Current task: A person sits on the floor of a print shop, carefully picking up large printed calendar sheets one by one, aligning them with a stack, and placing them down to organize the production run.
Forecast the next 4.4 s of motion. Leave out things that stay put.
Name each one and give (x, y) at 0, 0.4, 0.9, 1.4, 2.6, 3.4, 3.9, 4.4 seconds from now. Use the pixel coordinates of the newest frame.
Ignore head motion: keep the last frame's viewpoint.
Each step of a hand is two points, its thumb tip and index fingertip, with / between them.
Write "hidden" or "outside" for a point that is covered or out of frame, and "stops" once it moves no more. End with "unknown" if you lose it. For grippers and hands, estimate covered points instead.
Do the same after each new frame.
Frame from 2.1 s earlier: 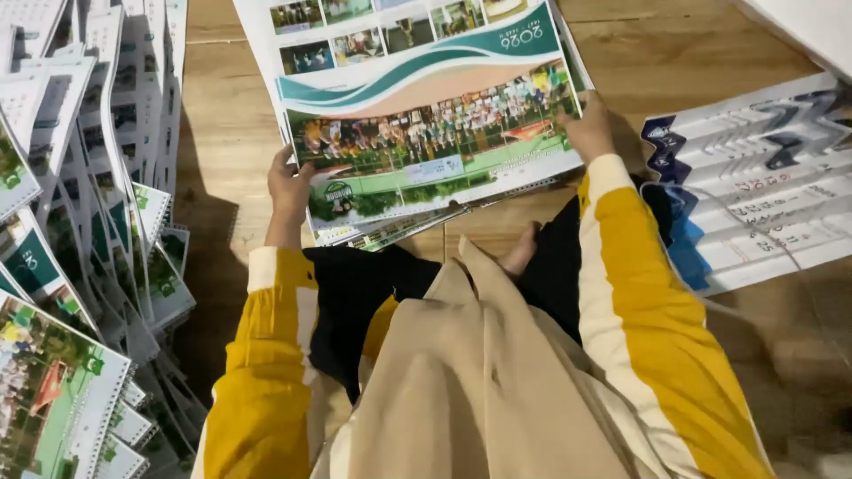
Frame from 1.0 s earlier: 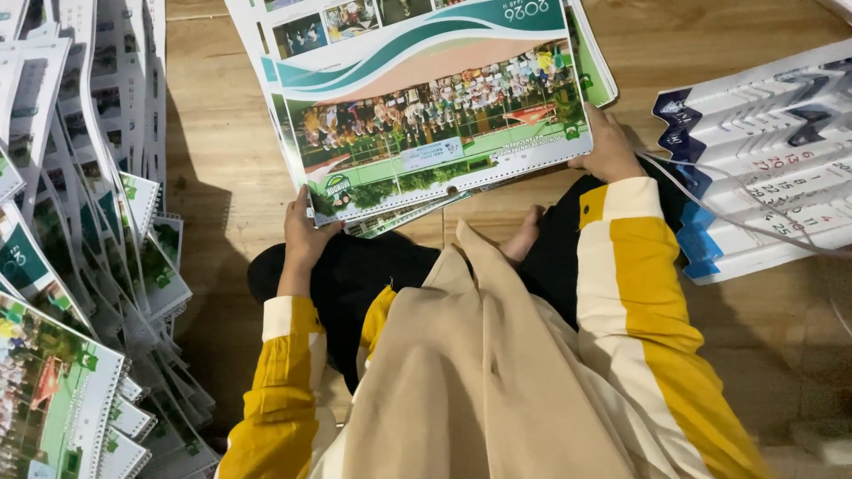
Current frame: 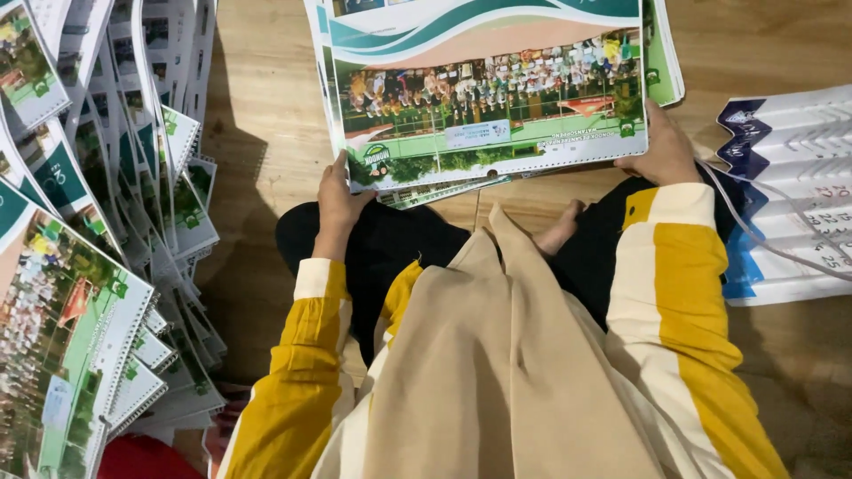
2026 calendar sheet set with teal wave and group photo: (477, 20) (472, 15) (470, 10) (455, 13) outside outside outside outside
white spiral binding wire: hidden hidden hidden hidden hidden (836, 148) (816, 160) hidden
accordion-folded 2025 calendar sheet with blue edge: (812, 197) (812, 197) (812, 197) (812, 197) (811, 195) (834, 277) stops
left hand: (374, 193)/(342, 151) (369, 191)/(337, 150) (368, 192)/(337, 152) (360, 205)/(328, 167) (362, 194)/(324, 157) (366, 195)/(327, 156) (355, 177)/(330, 158) (345, 171)/(332, 165)
right hand: (613, 163)/(646, 101) (611, 163)/(646, 98) (611, 158)/(646, 103) (597, 173)/(630, 108) (743, 154)/(754, 114) (834, 144)/(812, 216) (815, 165)/(819, 160) unknown

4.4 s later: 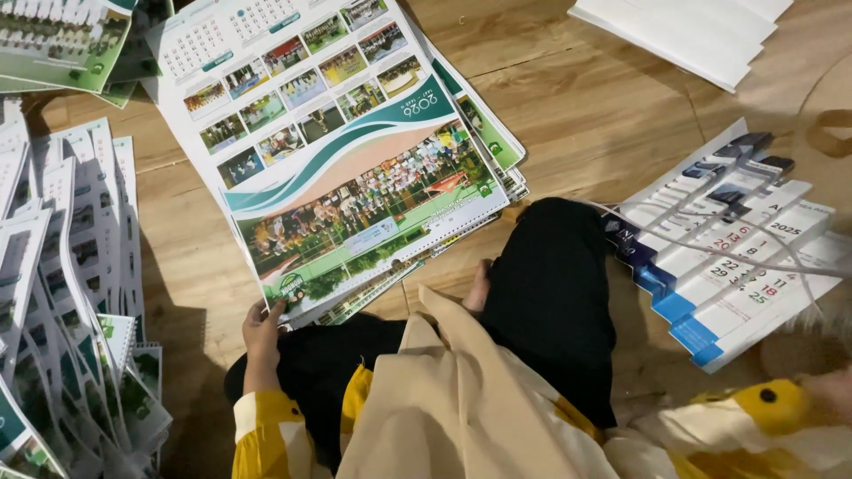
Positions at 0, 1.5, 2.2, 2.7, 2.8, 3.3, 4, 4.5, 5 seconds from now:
2026 calendar sheet set with teal wave and group photo: (319, 133) (334, 151) (334, 154) stops
white spiral binding wire: hidden (490, 276) (492, 279) (490, 274) (491, 272) (487, 267) (464, 255) (430, 264) (435, 260)
left hand: (282, 302)/(270, 299) (330, 292)/(330, 291) (392, 268)/(398, 267) (392, 267)/(397, 268) (393, 268)/(397, 268) (397, 273)/(403, 275) (431, 275)/(433, 272) (423, 291)/(405, 261) (405, 274)/(406, 276)

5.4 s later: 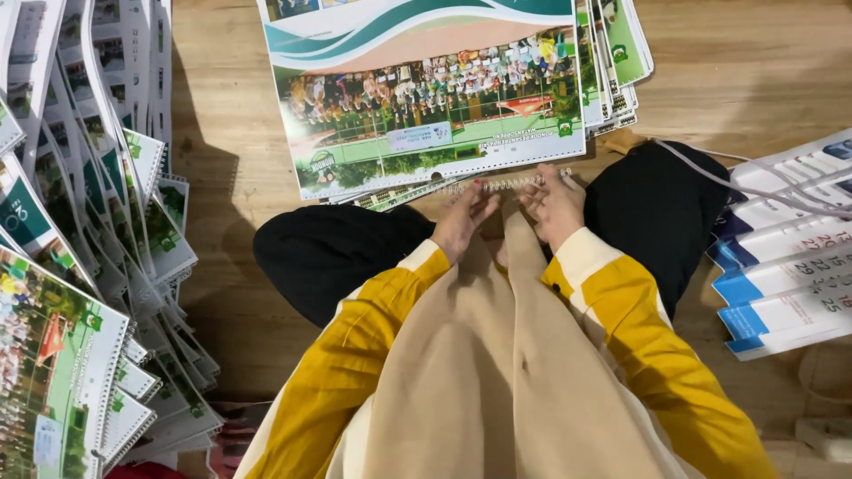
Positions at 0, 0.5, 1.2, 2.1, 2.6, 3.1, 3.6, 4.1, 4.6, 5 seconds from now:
white spiral binding wire: (511, 184) (521, 166) (517, 164) (518, 165) (519, 165) (520, 161) (520, 163) (520, 163) (520, 165) (517, 170)
left hand: (479, 177)/(484, 185) (486, 162)/(490, 172) (477, 164)/(478, 175) (439, 173)/(449, 175) (442, 170)/(451, 172) (464, 167)/(467, 176) (465, 170)/(449, 174) (466, 171)/(447, 174) (466, 172)/(453, 174) (442, 169)/(447, 173)
right hand: (543, 165)/(543, 173) (566, 151)/(571, 162) (570, 145)/(572, 156) (566, 145)/(566, 157) (572, 141)/(567, 155) (571, 139)/(564, 154) (571, 140)/(564, 155) (581, 142)/(572, 154) (576, 147)/(569, 155) (577, 155)/(588, 138)

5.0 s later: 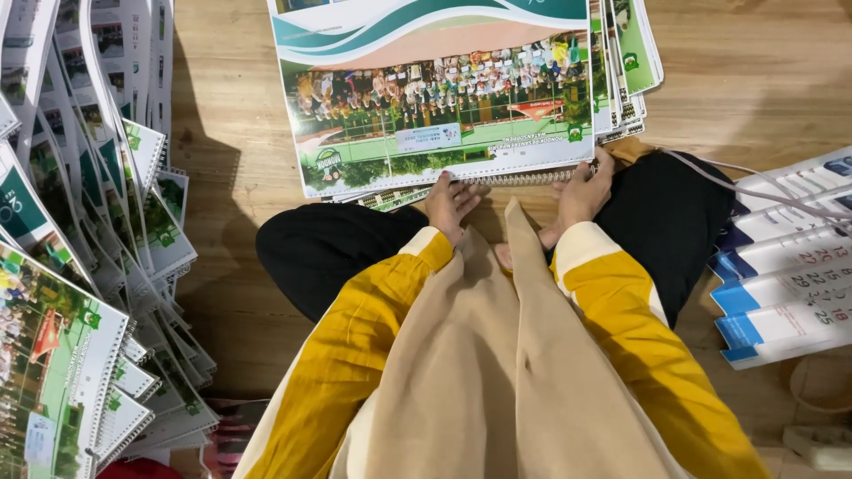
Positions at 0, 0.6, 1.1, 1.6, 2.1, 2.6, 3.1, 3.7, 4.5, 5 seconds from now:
2026 calendar sheet set with teal wave and group photo: (429, 24) (427, 22) (430, 24) (431, 23) (432, 22) outside outside outside outside outside
white spiral binding wire: (527, 178) (528, 184) (531, 179) (532, 186) (528, 199) stops
left hand: (450, 173)/(454, 176) (454, 174)/(455, 177) (459, 177)/(454, 179) (447, 169)/(450, 180) (405, 179)/(418, 185) (248, 172)/(271, 161) (292, 109)/(285, 97) (309, 70)/(291, 55) outside outside
right hand: (585, 164)/(597, 147) (583, 170)/(604, 145) (589, 164)/(603, 156) (587, 170)/(602, 156) (576, 153)/(598, 147) (593, 137)/(605, 117) (578, 44)/(583, 64) (594, 32)/(591, 34) outside outside

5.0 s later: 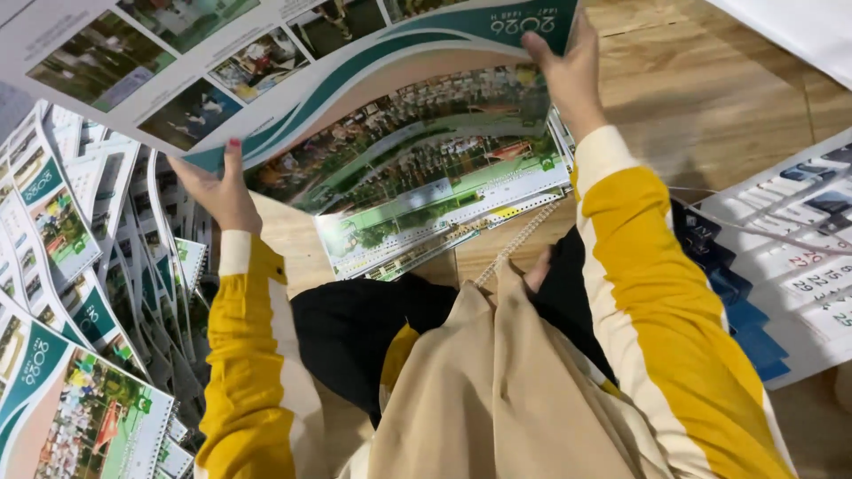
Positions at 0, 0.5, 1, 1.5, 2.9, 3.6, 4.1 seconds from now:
2026 calendar sheet set with teal wave and group photo: (326, 53) (348, 63) (344, 69) (405, 108) stops
white spiral binding wire: (516, 242) (516, 242) (516, 242) (516, 242) hidden (592, 183) (574, 190)
left hand: (229, 137)/(158, 141) (240, 147)/(196, 135) (268, 177)/(220, 165) (309, 189)/(297, 178) (491, 298)/(489, 297) (528, 340)/(527, 337) (511, 243)/(501, 217)
right hand: (524, 30)/(547, 3) (535, 52)/(549, 32) (540, 110)/(560, 79) (539, 141)/(542, 115) (513, 234)/(512, 225) (600, 189)/(601, 174) (578, 188)/(568, 180)

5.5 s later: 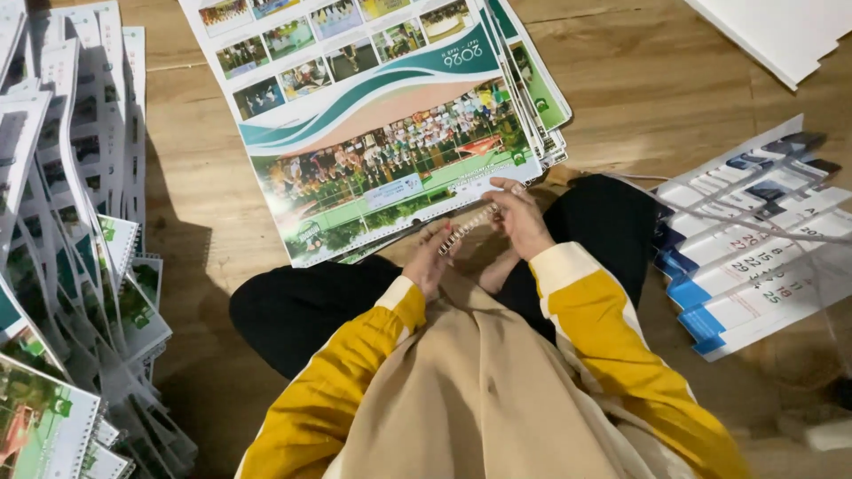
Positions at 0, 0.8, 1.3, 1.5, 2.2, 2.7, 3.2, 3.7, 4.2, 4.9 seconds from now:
2026 calendar sheet set with teal wave and group photo: (362, 73) (362, 73) (364, 90) (362, 92) (359, 90) (358, 90) (355, 90) (354, 88) (353, 85) (362, 83)
white spiral binding wire: (479, 220) (488, 211) (488, 201) stops
left hand: (447, 226)/(446, 221) (442, 218)/(432, 224) (443, 210)/(439, 221) (440, 208)/(432, 222) (440, 211)/(431, 222) (443, 211)/(427, 224) (443, 212)/(440, 221) (440, 212)/(432, 225) (435, 214)/(422, 226) (435, 213)/(424, 225)
right hand: (495, 193)/(496, 183) (499, 206)/(502, 203) (503, 187)/(510, 193) (505, 185)/(513, 193) (509, 180)/(510, 190) (507, 178)/(508, 192) (507, 179)/(507, 191) (507, 177)/(508, 192) (509, 181)/(508, 190) (520, 183)/(521, 188)

